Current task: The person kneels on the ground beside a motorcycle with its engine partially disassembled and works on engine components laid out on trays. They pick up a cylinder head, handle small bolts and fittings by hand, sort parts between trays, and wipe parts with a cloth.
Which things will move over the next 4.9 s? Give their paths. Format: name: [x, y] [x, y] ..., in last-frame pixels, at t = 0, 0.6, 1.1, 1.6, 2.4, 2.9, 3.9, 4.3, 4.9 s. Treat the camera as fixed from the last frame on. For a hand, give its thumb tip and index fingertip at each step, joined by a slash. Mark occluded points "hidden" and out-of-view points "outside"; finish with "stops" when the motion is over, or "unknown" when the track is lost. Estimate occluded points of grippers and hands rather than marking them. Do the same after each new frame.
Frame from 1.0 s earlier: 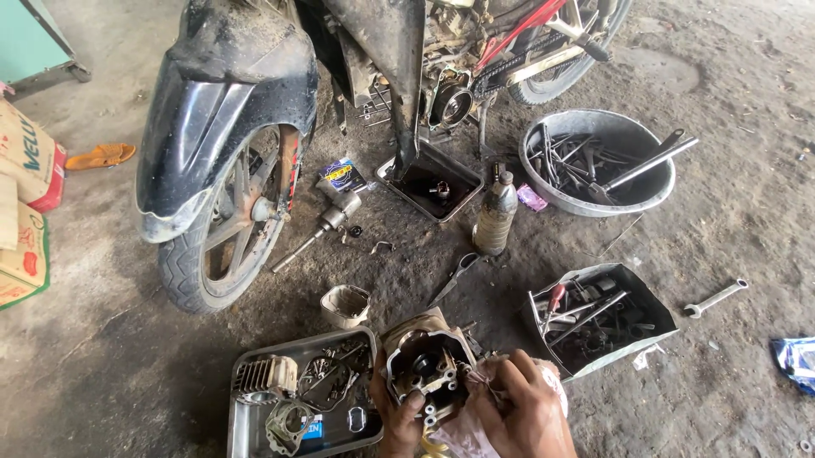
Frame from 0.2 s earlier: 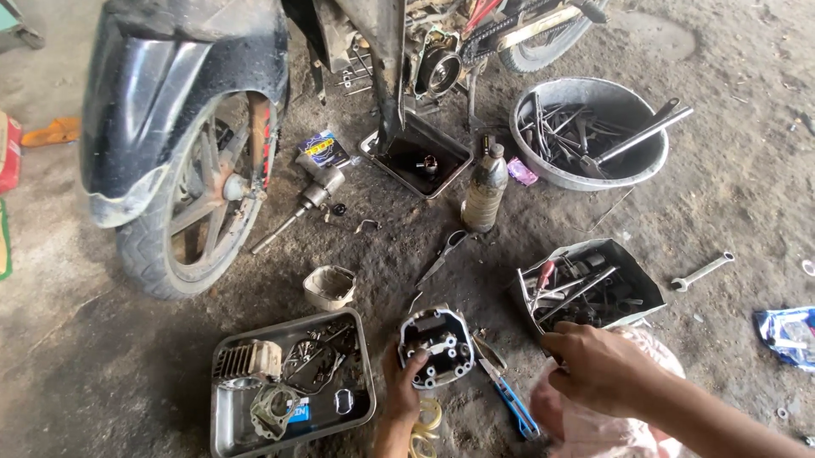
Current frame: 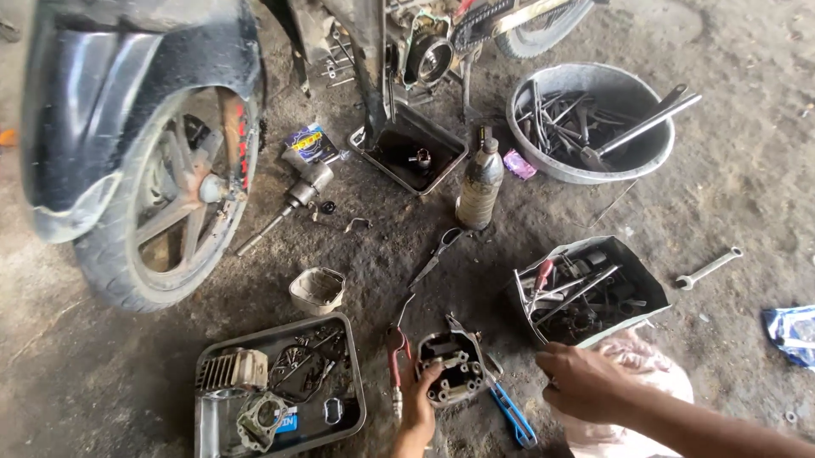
metal cylinder head: [451, 366] [453, 349] [449, 358] [447, 353] [448, 354] [447, 354] [448, 346] [446, 338] [449, 345]
pink and white cloth: [621, 405] [555, 376] [538, 363] [530, 356] [523, 358] [514, 375] [515, 369] stops
left hand: [431, 369]/[414, 344] [442, 345]/[433, 338] [426, 352]/[408, 354] [433, 348]/[409, 350] [427, 343]/[412, 349] [428, 344]/[414, 352] [434, 337]/[434, 336] [434, 329]/[437, 328] [435, 333]/[431, 336]
right hand: [553, 386]/[550, 376] [503, 344]/[511, 339] [481, 344]/[492, 342] [474, 343]/[480, 339] [465, 356]/[468, 342] [470, 343]/[481, 341] [468, 350]/[475, 342] [469, 368]/[471, 361] [465, 366]/[478, 359]

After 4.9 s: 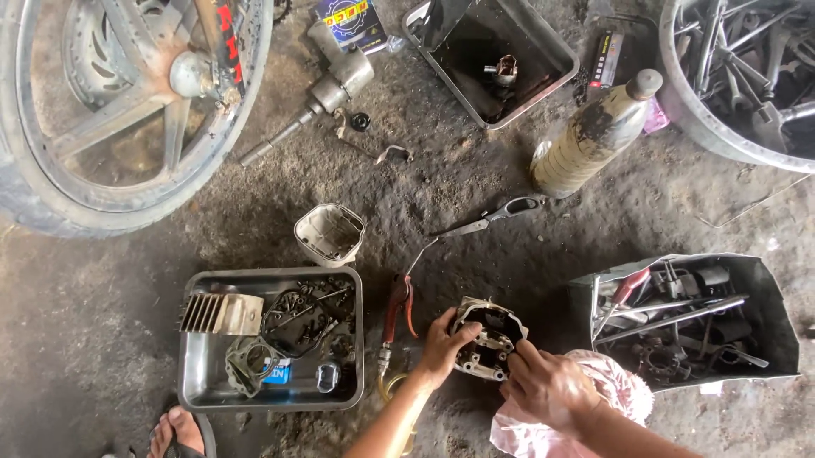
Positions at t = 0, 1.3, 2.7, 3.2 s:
pink and white cloth: [573, 405] [578, 414] [585, 423] [588, 431]
left hand: [476, 329]/[467, 313] [472, 330]/[475, 328] [472, 335]/[475, 328] [477, 336]/[481, 327]
right hand: [504, 381]/[523, 380] [509, 380]/[523, 372] [518, 400]/[533, 396] [526, 394]/[534, 390]

